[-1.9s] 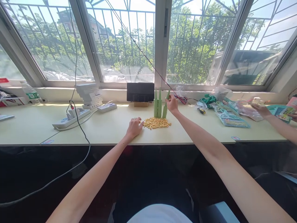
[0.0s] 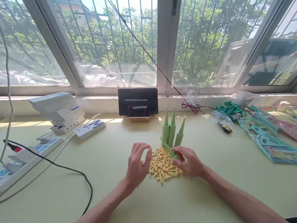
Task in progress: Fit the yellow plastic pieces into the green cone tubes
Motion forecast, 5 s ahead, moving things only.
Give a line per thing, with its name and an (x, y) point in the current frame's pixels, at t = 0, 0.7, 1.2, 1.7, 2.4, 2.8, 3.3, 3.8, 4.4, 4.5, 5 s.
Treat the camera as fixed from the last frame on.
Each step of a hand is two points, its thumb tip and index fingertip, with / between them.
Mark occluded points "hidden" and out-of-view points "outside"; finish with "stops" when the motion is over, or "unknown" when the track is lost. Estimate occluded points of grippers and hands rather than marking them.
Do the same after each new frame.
green plastic cone spike: (171, 152) (176, 143) (166, 146) (145, 150) (151, 151) (151, 152) (148, 149) (152, 147) (155, 148) stops
small yellow plastic piece: hidden hidden hidden hidden hidden hidden (159, 161) (162, 151) stops
left hand: (150, 151)/(152, 152) (178, 145)/(174, 154) (167, 141)/(164, 147) (143, 142)/(143, 150) (150, 147)/(150, 151) (150, 148)/(150, 152) (148, 144)/(151, 148) (156, 146)/(153, 143) (157, 146)/(159, 145) (157, 146)/(159, 144) (158, 148)/(162, 145)
right hand: (173, 159)/(171, 152) (175, 161)/(174, 155) (174, 157)/(172, 146) (161, 168)/(159, 166) (155, 174)/(154, 174) (155, 172)/(155, 176) (162, 162)/(159, 163) (167, 154)/(164, 155) (165, 155)/(164, 152) (165, 155)/(163, 153) (165, 156)/(162, 155)

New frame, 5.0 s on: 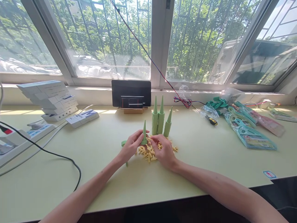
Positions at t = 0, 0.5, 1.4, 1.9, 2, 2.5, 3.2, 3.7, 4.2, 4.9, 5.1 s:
green plastic cone spike: (144, 136) (144, 136) (145, 137) (144, 137) (145, 137) (145, 138) (144, 136) (144, 136) (145, 137) (147, 141) (147, 141)
left hand: (145, 134)/(150, 132) (146, 135)/(150, 133) (146, 137)/(150, 135) (146, 137)/(149, 135) (146, 138)/(150, 136) (146, 139)/(150, 136) (146, 134)/(148, 134) (147, 135)/(150, 135) (148, 136)/(150, 136) (149, 140)/(146, 143) (150, 140)/(148, 144)
right hand: (152, 141)/(149, 140) (152, 140)/(149, 141) (152, 141)/(150, 142) (151, 142)/(149, 144) (151, 142)/(149, 143) (152, 141)/(149, 142) (149, 143)/(149, 137) (147, 145)/(148, 138) (148, 144)/(148, 139) (159, 140)/(151, 141) (163, 140)/(152, 142)

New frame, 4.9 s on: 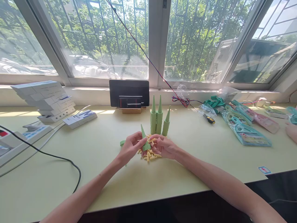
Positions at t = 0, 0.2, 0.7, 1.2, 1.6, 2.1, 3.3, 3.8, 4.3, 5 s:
left hand: (148, 139)/(145, 143) (149, 140)/(146, 143) (149, 140)/(147, 144) (148, 139)/(147, 143) (148, 139)/(144, 143) (147, 137)/(144, 142) (146, 137)/(145, 139) (147, 138)/(147, 137) stops
right hand: (157, 140)/(150, 141) (162, 140)/(150, 142) (163, 138)/(151, 141) (163, 127)/(151, 140) (156, 133)/(148, 138) (156, 133)/(149, 141) (149, 141)/(148, 139) stops

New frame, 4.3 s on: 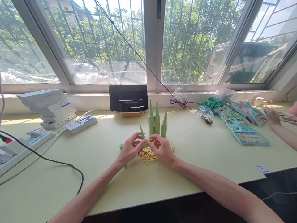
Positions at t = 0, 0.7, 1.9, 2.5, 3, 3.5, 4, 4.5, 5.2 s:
left hand: (147, 140)/(146, 136) (148, 142)/(146, 138) (146, 141)/(144, 140) (147, 142)/(143, 141) (147, 142)/(144, 142) (146, 141)/(144, 141) (145, 141)/(144, 141) (146, 141)/(142, 144) (149, 145)/(145, 130)
right hand: (149, 143)/(148, 141) (148, 143)/(148, 143) (148, 144)/(147, 148) (147, 145)/(148, 151) (147, 146)/(148, 152) (147, 146)/(146, 148) (148, 145)/(149, 150) (149, 146)/(150, 151) (152, 138)/(154, 144)

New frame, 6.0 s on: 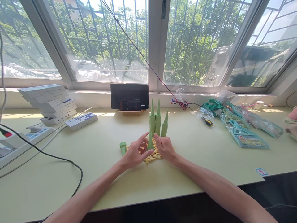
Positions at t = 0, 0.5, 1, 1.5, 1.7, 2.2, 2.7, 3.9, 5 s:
left hand: (152, 149)/(151, 133) (153, 151)/(153, 142) (153, 150)/(156, 142) (153, 150)/(155, 141) (153, 150)/(155, 140) (153, 150)/(156, 141) (154, 149)/(157, 143) (155, 149)/(156, 140) (154, 146)/(152, 135)

